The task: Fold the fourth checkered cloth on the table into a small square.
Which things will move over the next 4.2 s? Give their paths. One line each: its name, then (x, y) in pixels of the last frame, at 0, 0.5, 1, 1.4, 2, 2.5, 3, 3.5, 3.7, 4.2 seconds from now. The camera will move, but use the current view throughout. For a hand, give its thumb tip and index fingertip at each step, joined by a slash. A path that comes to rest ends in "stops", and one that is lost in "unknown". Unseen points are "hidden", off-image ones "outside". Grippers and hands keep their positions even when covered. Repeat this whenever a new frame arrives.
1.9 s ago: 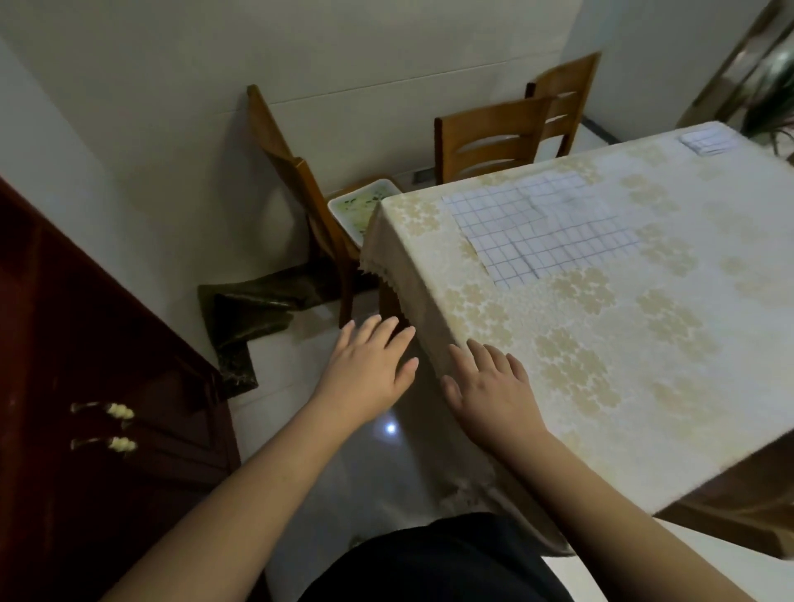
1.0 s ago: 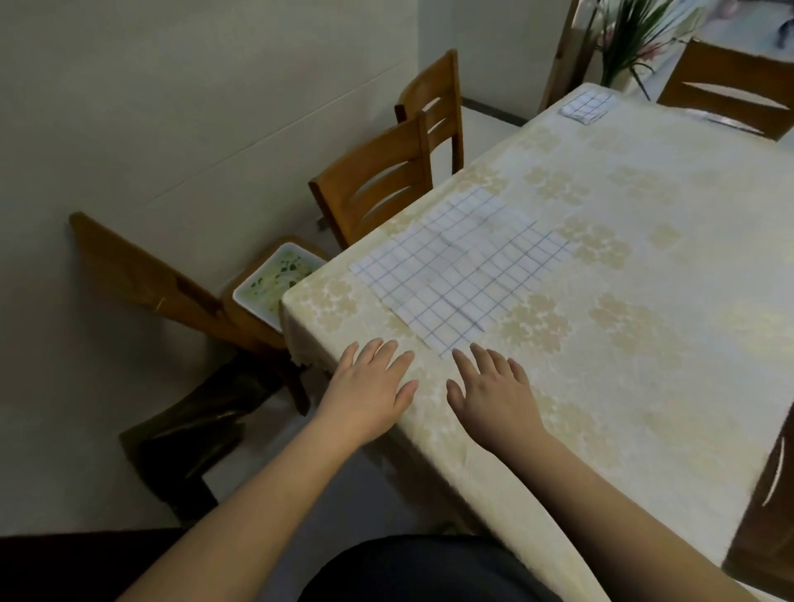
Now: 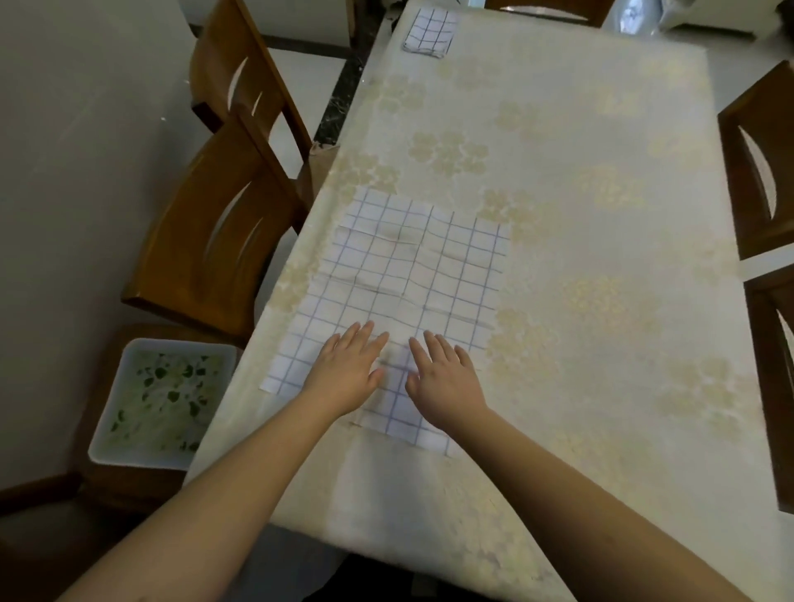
white checkered cloth: (395, 308) (399, 318) (451, 357) (522, 395) stops
left hand: (382, 364)/(384, 327) (390, 386)/(376, 352) (458, 449)/(434, 385) (529, 506)/(507, 431) (501, 402)/(514, 365) (503, 416)/(501, 365) (473, 374)/(461, 337) (511, 354)/(510, 319) (504, 353)/(501, 308) (480, 315)/(461, 281)
right hand: (409, 367)/(414, 333) (433, 384)/(440, 349) (503, 437)/(509, 400) (592, 496)/(594, 450) (538, 411)/(538, 375) (526, 405)/(541, 367) (584, 385)/(613, 359) (523, 347)/(527, 317) (551, 340)/(564, 308) (590, 339)/(620, 316)

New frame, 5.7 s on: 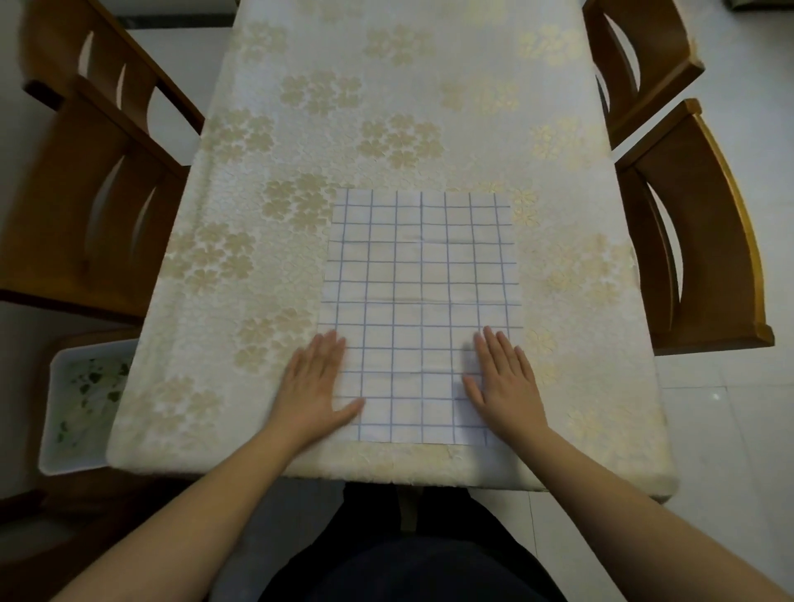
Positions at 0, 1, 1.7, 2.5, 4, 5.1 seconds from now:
white checkered cloth: (422, 305) (419, 321) (411, 316) (418, 271) (418, 260) (418, 260)
left hand: (362, 399)/(341, 337) (367, 468)/(381, 438) (337, 362)/(343, 362) (352, 216)/(345, 220) (400, 240)/(400, 226) (408, 266)/(401, 227)
right hand: (467, 375)/(482, 335) (474, 450)/(468, 435) (495, 393)/(485, 378) (487, 230)/(484, 230) (423, 225)/(429, 205) (436, 258)/(454, 228)

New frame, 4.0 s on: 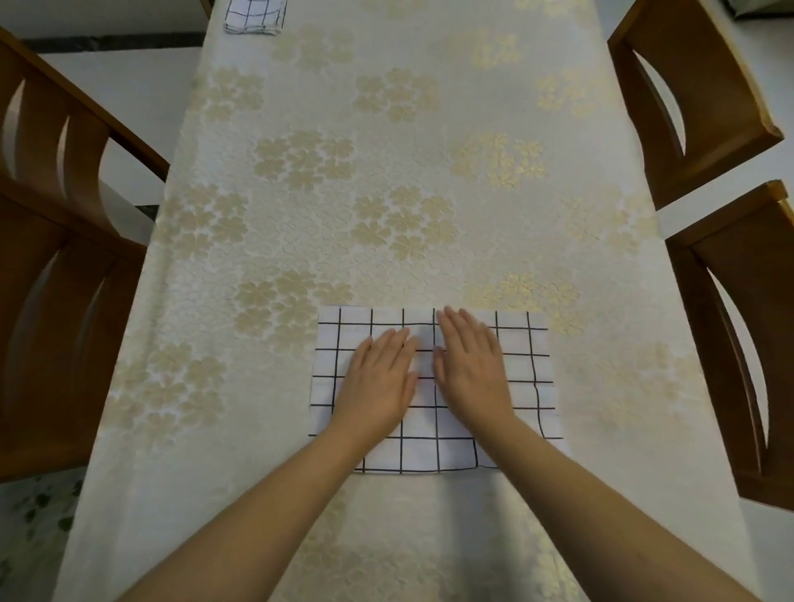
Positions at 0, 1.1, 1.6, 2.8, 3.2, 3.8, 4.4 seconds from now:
left hand: (411, 369)/(410, 341) (423, 398)/(411, 343) (420, 395)/(411, 342) (423, 397)/(412, 342) (422, 397)/(411, 343) (410, 393)/(413, 350) (416, 451)/(395, 386)
right hand: (440, 347)/(444, 315) (457, 387)/(478, 342) (422, 393)/(428, 356) (451, 392)/(469, 347) (487, 390)/(509, 347) stops

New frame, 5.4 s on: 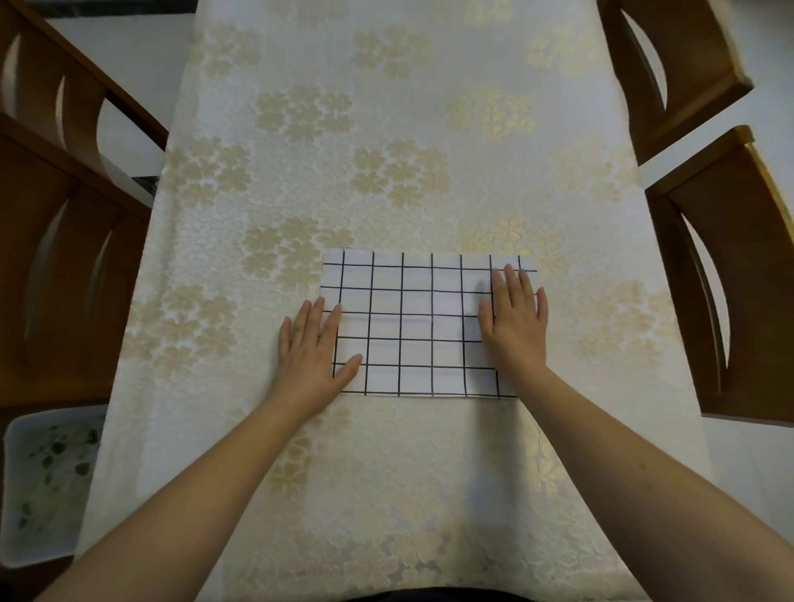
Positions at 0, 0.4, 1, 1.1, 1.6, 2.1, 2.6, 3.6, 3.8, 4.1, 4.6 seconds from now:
white checkered cloth: (431, 321) (430, 323) (432, 331) (434, 333) (431, 356) (434, 355) (436, 360) (434, 389) (435, 401) (437, 429) (432, 413)
left hand: (359, 355)/(337, 305) (427, 409)/(426, 386) (379, 388)/(399, 383) (365, 383)/(388, 375) (356, 334)/(352, 330) (359, 276)/(350, 263) (372, 251)/(368, 250) (361, 307)/(369, 305) (356, 353)/(366, 351) (360, 428)/(362, 426) (355, 475)/(359, 468)
right hand: (488, 301)/(499, 270) (433, 257)/(431, 244) (453, 262)/(466, 254) (467, 269)/(481, 268) (495, 342)/(509, 342) (491, 265)/(492, 242) (471, 261)/(482, 247) (498, 320)/(488, 314) (506, 361)/(496, 351) (516, 423)/(508, 412) (503, 473)/(494, 455)

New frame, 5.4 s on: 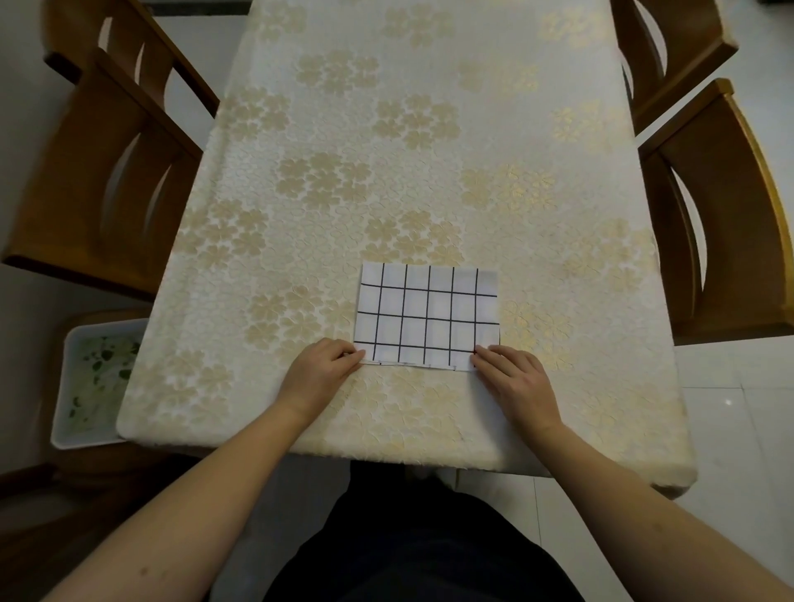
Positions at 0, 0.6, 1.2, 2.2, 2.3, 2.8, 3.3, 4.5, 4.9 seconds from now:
left hand: (353, 366)/(357, 353) (348, 371)/(359, 358) (367, 358)/(352, 366) (398, 299)/(384, 262) (396, 310)/(385, 262) (398, 302)/(385, 265) (396, 304)/(386, 266) (398, 306)/(394, 269) (390, 284)/(395, 262)
right hand: (487, 375)/(478, 355) (482, 363)/(480, 346) (387, 330)/(398, 293) (405, 301)/(412, 270) (389, 290)/(396, 259) (422, 294)/(438, 267) (467, 291)/(490, 262) (421, 293)/(434, 264) (476, 289)/(482, 279)

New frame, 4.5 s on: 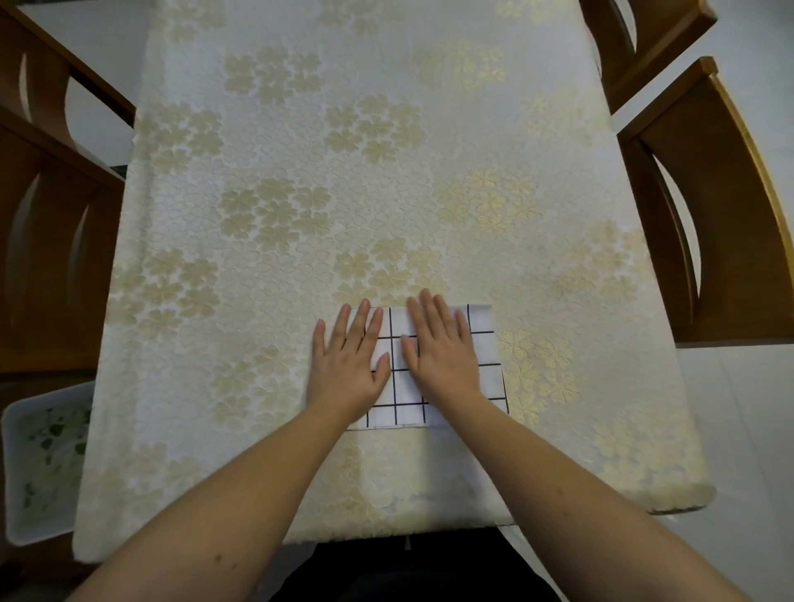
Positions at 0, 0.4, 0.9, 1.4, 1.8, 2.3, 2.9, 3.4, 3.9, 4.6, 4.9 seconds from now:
white checkered cloth: (419, 366) (419, 366) (421, 367) (422, 374) (421, 377) (424, 379) (431, 377) (433, 380) (426, 371) (426, 382) (419, 383)
left hand: (383, 353)/(373, 310) (372, 336)/(374, 302) (379, 330)/(383, 295) (379, 338)/(399, 327) (393, 320)/(408, 310) (419, 313)/(413, 317) (406, 313)/(399, 313) (366, 320)/(359, 324) (364, 308)/(363, 307) (359, 313)/(367, 313) (390, 304)/(397, 307)
right hand: (408, 336)/(417, 298) (467, 320)/(471, 308) (471, 321)/(467, 313) (461, 324)/(458, 317) (463, 329)/(464, 327) (463, 322)/(465, 323) (453, 311)/(456, 309) (488, 320)/(489, 317) (494, 312)/(496, 321) (508, 333)/(505, 342) (470, 360)/(466, 315)

